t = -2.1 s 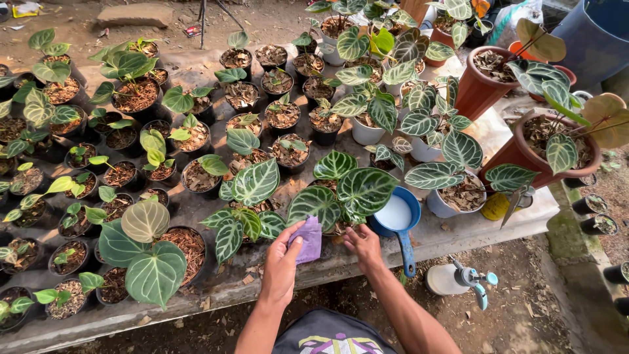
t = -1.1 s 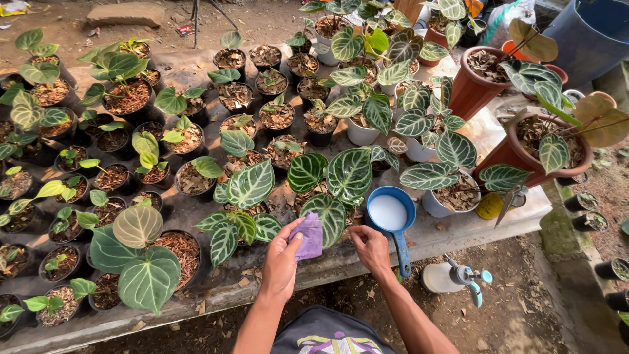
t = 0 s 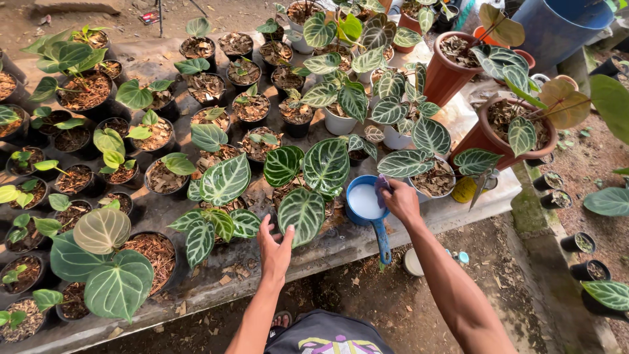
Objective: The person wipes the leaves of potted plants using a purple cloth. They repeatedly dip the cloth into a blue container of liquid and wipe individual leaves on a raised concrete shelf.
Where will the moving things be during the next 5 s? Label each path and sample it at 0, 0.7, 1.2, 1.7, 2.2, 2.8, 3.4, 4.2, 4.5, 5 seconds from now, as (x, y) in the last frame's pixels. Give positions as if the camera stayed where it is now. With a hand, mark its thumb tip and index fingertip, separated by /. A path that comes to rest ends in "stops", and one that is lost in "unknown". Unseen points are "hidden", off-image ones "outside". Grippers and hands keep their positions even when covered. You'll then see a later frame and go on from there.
purple cloth: (382, 187) (357, 221) (364, 230) (368, 230) (384, 219) (305, 246) (336, 269) (379, 253) (363, 258) (384, 240)
left hand: (291, 227)/(269, 216) (296, 257)/(294, 245) (284, 254)/(284, 242) (283, 247)/(292, 242) (291, 238)/(306, 234) (296, 241)/(315, 241) (309, 248)/(331, 249) (331, 254)/(350, 252) (341, 250)/(358, 252) (354, 246)/(372, 245)
right hand: (380, 188)/(380, 182) (349, 223)/(343, 220) (352, 229)/(357, 215) (356, 222)/(357, 218) (370, 211)/(372, 216) (317, 250)/(309, 231) (348, 270)/(335, 255) (372, 262)/(376, 235) (368, 261)/(361, 243) (386, 247)/(382, 228)

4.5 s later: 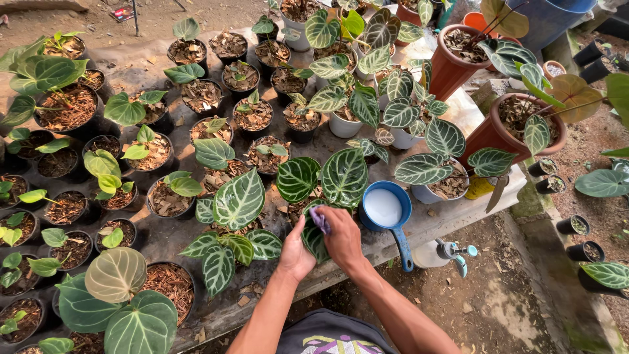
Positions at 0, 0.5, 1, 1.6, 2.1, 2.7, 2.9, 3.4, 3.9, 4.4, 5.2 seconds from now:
purple cloth: (320, 220) (338, 202) (346, 243) (347, 254) (354, 216) (358, 221) (350, 238) (380, 227) (354, 229) (351, 220) (378, 221)
left hand: (302, 215)/(318, 216) (313, 211)/(330, 208) (305, 211)/(337, 211) (308, 206)/(340, 209) (327, 205)/(357, 207) (336, 210)/(359, 210) (327, 209)/(347, 220) (336, 208)/(356, 209) (333, 214)/(349, 215) (333, 210)/(349, 211) (355, 213)/(372, 211)
right hand: (326, 222)/(317, 206) (341, 208)/(336, 191) (354, 246)/(334, 233) (366, 262)/(339, 245) (370, 223)/(352, 203) (372, 228)/(355, 208) (367, 250)/(346, 229) (383, 237)/(369, 222) (364, 236)/(352, 222) (362, 226)/(350, 210) (390, 230)/(378, 210)

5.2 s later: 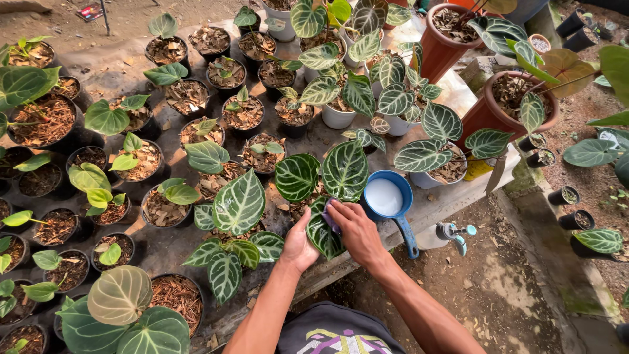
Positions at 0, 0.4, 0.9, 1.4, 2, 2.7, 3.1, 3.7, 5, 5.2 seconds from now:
purple cloth: (331, 216) (330, 216) (344, 234) (347, 277) (405, 222) (389, 203) (395, 193) (388, 188) (337, 223) (339, 199)
left hand: (306, 208)/(325, 205) (312, 212)/(332, 210) (305, 214)/(339, 216) (321, 220)/(341, 221) (305, 218)/(344, 220) (300, 227)/(337, 217) (295, 225)/(328, 214) (293, 220)/(326, 207) (299, 205)/(320, 202) (299, 203)/(318, 198)
right hand: (345, 225)/(330, 203) (344, 227)/(331, 204) (358, 244)/(334, 226) (367, 287)/(338, 266) (408, 230)/(399, 208) (382, 206)/(378, 197) (390, 195)/(389, 182) (378, 189)/(377, 177) (342, 225)/(329, 217) (344, 206)/(338, 193)

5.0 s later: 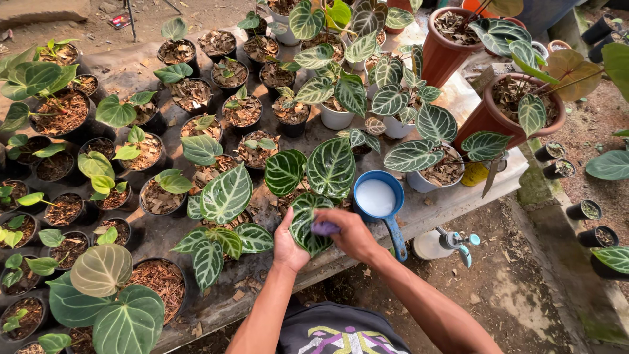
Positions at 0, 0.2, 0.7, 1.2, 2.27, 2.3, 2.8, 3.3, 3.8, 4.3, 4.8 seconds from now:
purple cloth: (324, 228) (329, 205) (325, 238) (315, 234) (342, 208) (345, 203) (309, 204) (326, 202) (283, 222) (312, 191) (299, 238)
left hand: (289, 208)/(310, 206) (289, 206)/(308, 203) (283, 205)/(303, 203) (280, 202)/(301, 201) (274, 201)/(301, 195) (274, 201)/(301, 194) (274, 198)/(296, 192) (271, 195)/(296, 192) (264, 197)/(293, 205) (264, 191)/(292, 186) (262, 192)/(288, 190)
right hand: (329, 231)/(316, 221) (334, 212)/(327, 199) (325, 244)/(313, 232) (325, 242)/(315, 224) (347, 216)/(342, 201) (350, 210)/(346, 194) (325, 214)/(309, 196) (334, 212)/(323, 193) (280, 241)/(276, 213) (307, 195)/(304, 175) (302, 244)/(291, 235)

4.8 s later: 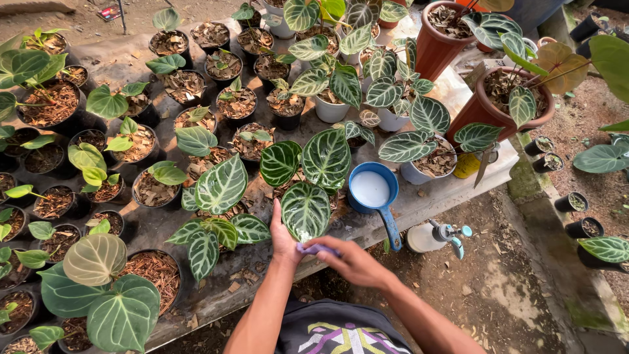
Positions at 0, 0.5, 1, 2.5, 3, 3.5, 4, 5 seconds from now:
purple cloth: (316, 250) (385, 182) (367, 178) (317, 201) (310, 199) (305, 186) (314, 172) (306, 186)
left hand: (275, 201)/(299, 199) (282, 236)/(281, 252) (283, 235)/(315, 213) (307, 189)/(317, 180) (304, 184)/(317, 177) (297, 175)/(314, 175) (296, 173)/(314, 174) (289, 165)/(309, 169)
right hand: (320, 256)/(308, 246) (389, 174)/(388, 168) (373, 183)/(368, 170) (326, 197)/(320, 187) (303, 204)/(318, 188) (302, 191)/(313, 174) (310, 177)/(318, 164) (306, 185)/(315, 172)

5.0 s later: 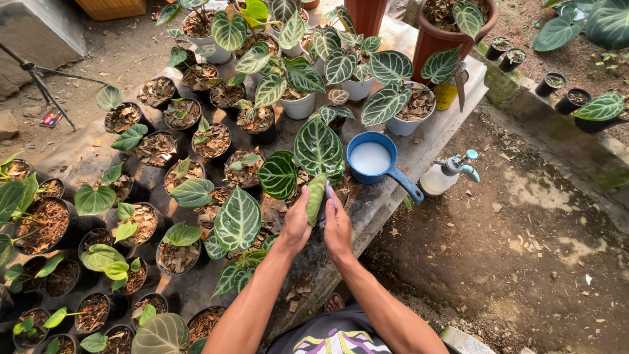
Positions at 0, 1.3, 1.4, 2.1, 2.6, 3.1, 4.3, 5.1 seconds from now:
purple cloth: (327, 202) (282, 220) (281, 218) (310, 198) (313, 191) (318, 180) (347, 225) (310, 205)
left hand: (303, 190)/(321, 184) (280, 216)/(279, 210) (275, 214)/(277, 206) (307, 194)/(314, 184) (311, 190)/(319, 181) (311, 188)/(320, 178) (347, 239)/(344, 218) (303, 207)/(308, 193)
right hand: (328, 200)/(328, 184) (325, 230)/(333, 206) (316, 237)/(325, 204) (322, 210)/(318, 187) (325, 204)/(321, 186) (317, 213)/(319, 185) (358, 173)/(332, 167) (342, 200)/(336, 182)

